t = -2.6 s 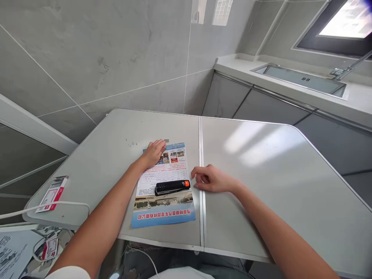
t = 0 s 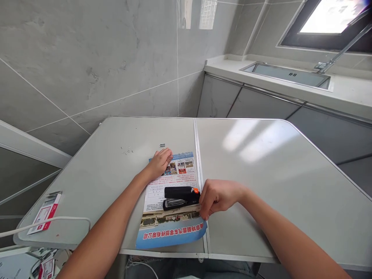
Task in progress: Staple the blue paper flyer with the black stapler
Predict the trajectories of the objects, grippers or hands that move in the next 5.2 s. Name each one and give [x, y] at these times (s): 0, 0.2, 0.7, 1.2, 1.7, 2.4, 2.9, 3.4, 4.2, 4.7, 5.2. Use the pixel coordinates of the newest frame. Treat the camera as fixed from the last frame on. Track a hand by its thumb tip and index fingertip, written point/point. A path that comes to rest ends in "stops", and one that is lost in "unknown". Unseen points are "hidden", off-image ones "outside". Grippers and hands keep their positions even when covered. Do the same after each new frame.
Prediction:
blue paper flyer: [173, 199] [176, 203] [178, 204] [177, 203] [188, 199] [195, 193] [195, 193] [193, 191] [199, 192] [210, 191] [210, 191]
black stapler: [181, 197] [181, 197] [181, 197] [181, 197] [181, 197] [200, 175] [203, 176] [228, 161] [224, 152] [203, 179] [209, 179]
left hand: [173, 155]/[170, 161] [177, 158]/[175, 162] [174, 161]/[178, 164] [173, 161]/[178, 163] [177, 164]/[180, 162] [181, 167]/[185, 159] [181, 168]/[185, 158] [181, 168]/[183, 156] [185, 181]/[190, 162] [164, 152]/[166, 151] [169, 155]/[170, 148]
right hand: [207, 220]/[206, 225] [214, 232]/[209, 230] [204, 207]/[206, 207] [199, 183]/[193, 182] [206, 179]/[201, 175] [199, 186]/[194, 170] [205, 186]/[201, 171] [228, 169]/[221, 158] [224, 158]/[222, 152] [200, 189]/[191, 176] [208, 187]/[197, 179]

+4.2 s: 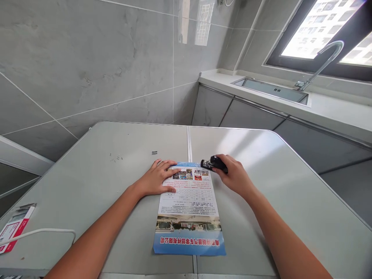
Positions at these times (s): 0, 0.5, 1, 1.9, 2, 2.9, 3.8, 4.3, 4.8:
blue paper flyer: [189, 205] [198, 205] stops
black stapler: [214, 164] [190, 192] [193, 193] [196, 191] [193, 191] [194, 190] [194, 189] [194, 191] [191, 189]
left hand: [176, 192]/[182, 171] [155, 160]/[158, 159] [161, 163]/[163, 156] [175, 189]/[181, 181] [175, 189]/[180, 182] [176, 192]/[178, 188] [176, 202]/[178, 190] [180, 200]/[175, 191] [179, 199]/[178, 190]
right hand: [216, 168]/[214, 162] [192, 200]/[183, 187] [199, 198]/[188, 190] [202, 197]/[197, 193] [199, 197]/[196, 193] [214, 189]/[217, 196] [213, 189]/[218, 198] [196, 194]/[203, 190] [192, 194]/[192, 191]

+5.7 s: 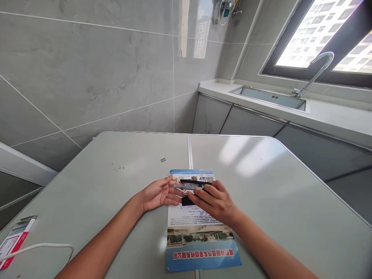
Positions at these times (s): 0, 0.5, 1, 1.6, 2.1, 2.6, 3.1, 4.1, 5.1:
black stapler: [196, 190] [196, 191] [197, 190] [198, 191] [198, 191] [199, 190] [199, 191] [202, 188] [204, 185]
left hand: [174, 176]/[184, 187] [176, 178]/[185, 195] [176, 179]/[182, 196] [177, 179]/[181, 197] [178, 182]/[180, 192] [179, 185]/[183, 192] [181, 192]/[181, 198] [179, 184]/[183, 183] [178, 189]/[184, 182]

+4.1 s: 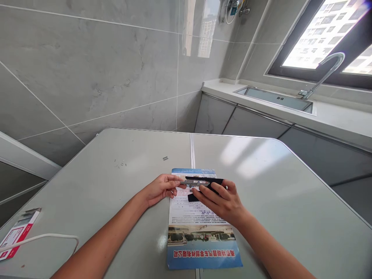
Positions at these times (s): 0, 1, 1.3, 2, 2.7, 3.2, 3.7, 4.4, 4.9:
black stapler: [204, 187] [205, 184] [212, 178] [195, 212] [196, 212] [195, 212] [195, 212] [196, 207] [196, 207]
strip of staples: hidden hidden hidden hidden hidden [184, 183] [184, 185] [220, 156] [220, 157]
left hand: [181, 182]/[185, 182] [180, 187]/[185, 180] [180, 181]/[183, 179] [171, 190]/[177, 181] [183, 184]/[191, 185] [186, 188]/[195, 181] [184, 187]/[193, 177] [165, 165]/[167, 166] [162, 168]/[166, 160]
right hand: [202, 191]/[195, 193] [202, 189]/[194, 191] [213, 184]/[200, 181] [200, 215]/[194, 214] [200, 214]/[192, 203] [192, 212]/[183, 196] [192, 208]/[183, 190] [219, 169]/[217, 160] [218, 168]/[214, 161]

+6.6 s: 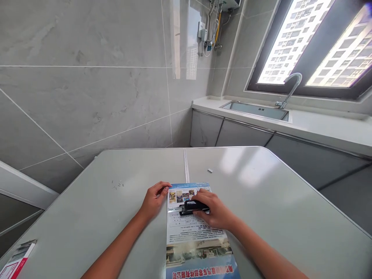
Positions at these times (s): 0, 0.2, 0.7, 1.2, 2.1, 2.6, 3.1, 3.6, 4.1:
black stapler: [195, 207] [196, 201] [196, 201] [195, 200] [196, 202] [197, 205] [190, 208] [187, 212] [220, 178]
left hand: [169, 187]/[173, 188] [169, 188]/[175, 186] [177, 198]/[181, 196] [178, 202]/[182, 203] [179, 207]/[182, 204] [176, 204]/[179, 205] [177, 203]/[173, 203] [170, 190]/[167, 198] [175, 197]/[177, 190]
right hand: [196, 212]/[191, 204] [196, 206]/[192, 196] [196, 205]/[192, 197] [196, 206]/[193, 200] [196, 206]/[193, 201] [197, 210]/[194, 205] [188, 212]/[186, 205] [188, 218]/[185, 208] [217, 181]/[218, 175]

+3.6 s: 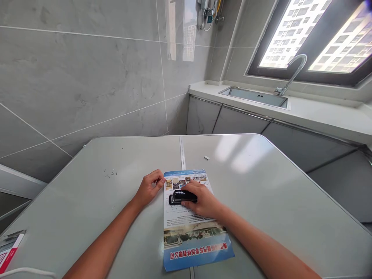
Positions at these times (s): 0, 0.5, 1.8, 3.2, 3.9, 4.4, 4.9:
blue paper flyer: [193, 218] [191, 214] stops
black stapler: [183, 198] [215, 165] [210, 176] [206, 179] [203, 179] [209, 178] [208, 177]
left hand: [166, 178]/[163, 185] [171, 184]/[173, 177] [172, 189]/[174, 175] [172, 190]/[175, 175] [172, 191]/[175, 175] [172, 191]/[175, 175] [170, 188]/[174, 174]
right hand: [184, 204]/[181, 195] [214, 168]/[214, 162] [206, 180]/[203, 175] [204, 180]/[197, 178] [205, 180]/[200, 180] [206, 180]/[202, 182] [209, 181]/[210, 178]

